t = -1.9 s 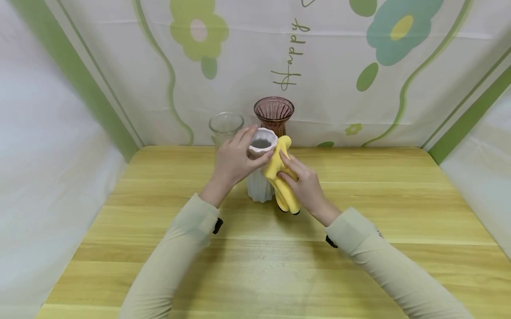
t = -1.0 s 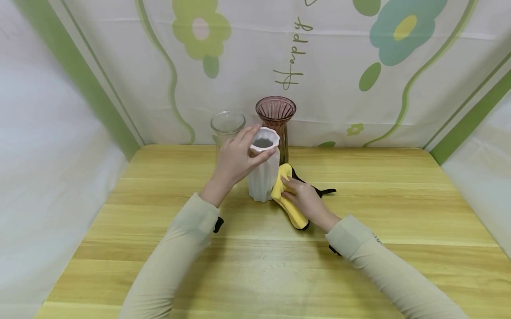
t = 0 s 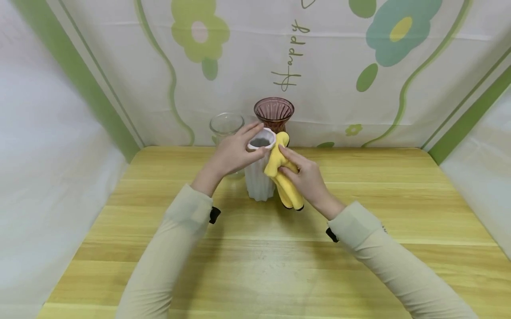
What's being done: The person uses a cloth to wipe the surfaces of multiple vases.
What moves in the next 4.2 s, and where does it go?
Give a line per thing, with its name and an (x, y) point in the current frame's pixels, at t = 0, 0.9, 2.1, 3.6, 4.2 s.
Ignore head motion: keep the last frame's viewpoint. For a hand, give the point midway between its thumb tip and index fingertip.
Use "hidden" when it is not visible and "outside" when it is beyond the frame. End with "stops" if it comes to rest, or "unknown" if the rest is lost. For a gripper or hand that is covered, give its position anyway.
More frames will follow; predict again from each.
yellow cloth with black trim: (283, 172) (287, 189) (287, 193) (286, 193) (283, 167)
right hand: (280, 157) (281, 175) (280, 181) (280, 179) (282, 151)

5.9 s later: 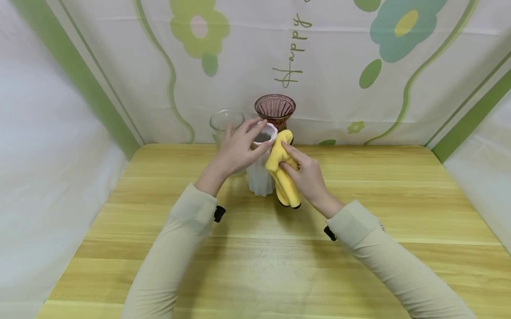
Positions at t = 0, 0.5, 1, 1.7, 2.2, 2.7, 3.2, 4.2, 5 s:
yellow cloth with black trim: (283, 169) (287, 190) (285, 177) (285, 187) (287, 184) (282, 176) (284, 192) (283, 180) (283, 179)
right hand: (282, 153) (282, 176) (283, 160) (280, 172) (282, 168) (279, 160) (278, 178) (279, 164) (281, 162)

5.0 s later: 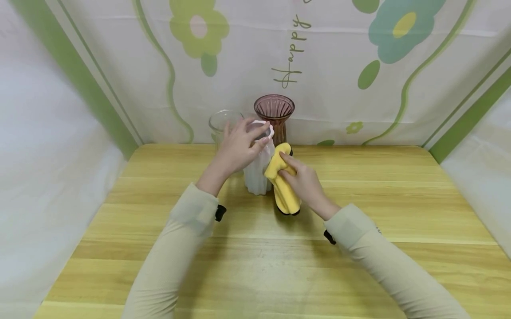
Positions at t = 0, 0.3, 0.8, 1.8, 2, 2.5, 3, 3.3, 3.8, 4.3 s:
yellow cloth with black trim: (283, 179) (279, 169) (283, 190) (280, 173) (282, 184) (282, 179) (280, 169) (282, 180) (283, 177) (279, 170)
right hand: (280, 162) (279, 152) (278, 174) (278, 156) (278, 168) (279, 163) (279, 152) (279, 165) (279, 163) (276, 155)

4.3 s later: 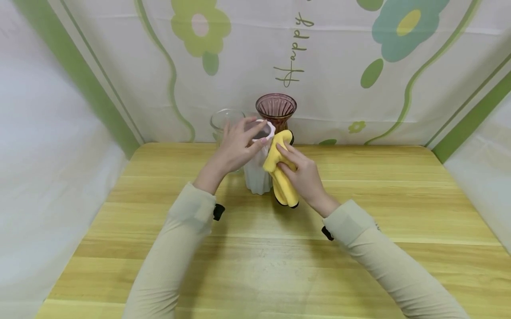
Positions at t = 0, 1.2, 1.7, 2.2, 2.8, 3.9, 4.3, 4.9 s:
yellow cloth with black trim: (281, 169) (281, 167) (285, 185) (285, 179) (280, 169) (281, 168) (282, 176) (285, 182)
right hand: (278, 155) (279, 151) (279, 171) (280, 163) (278, 155) (280, 153) (279, 161) (279, 167)

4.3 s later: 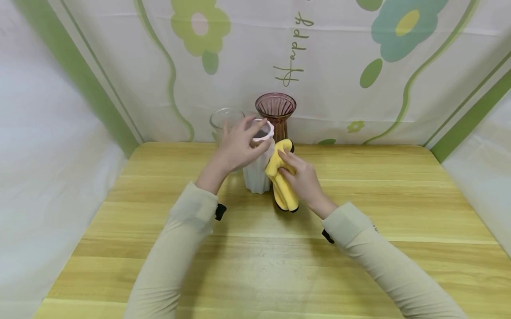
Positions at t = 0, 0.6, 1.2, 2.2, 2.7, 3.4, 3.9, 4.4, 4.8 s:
yellow cloth with black trim: (282, 175) (284, 181) (280, 171) (282, 166) (283, 182) (284, 175) (282, 165) (285, 186) (286, 182)
right hand: (278, 160) (279, 166) (278, 154) (281, 150) (279, 167) (281, 160) (280, 149) (279, 172) (280, 168)

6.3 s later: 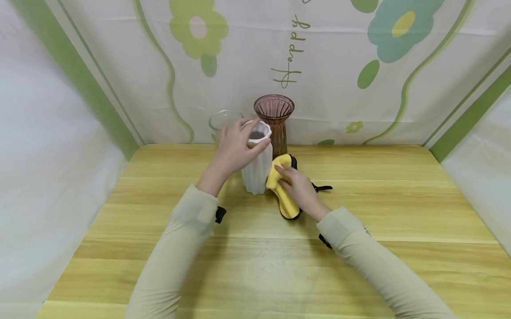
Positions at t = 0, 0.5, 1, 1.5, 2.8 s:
yellow cloth with black trim: (283, 187) (279, 171) (279, 174) (284, 188) (336, 167)
left hand: (264, 128) (264, 130) (264, 130) (263, 131) (207, 114)
right hand: (277, 173) (277, 154) (275, 159) (276, 176) (334, 152)

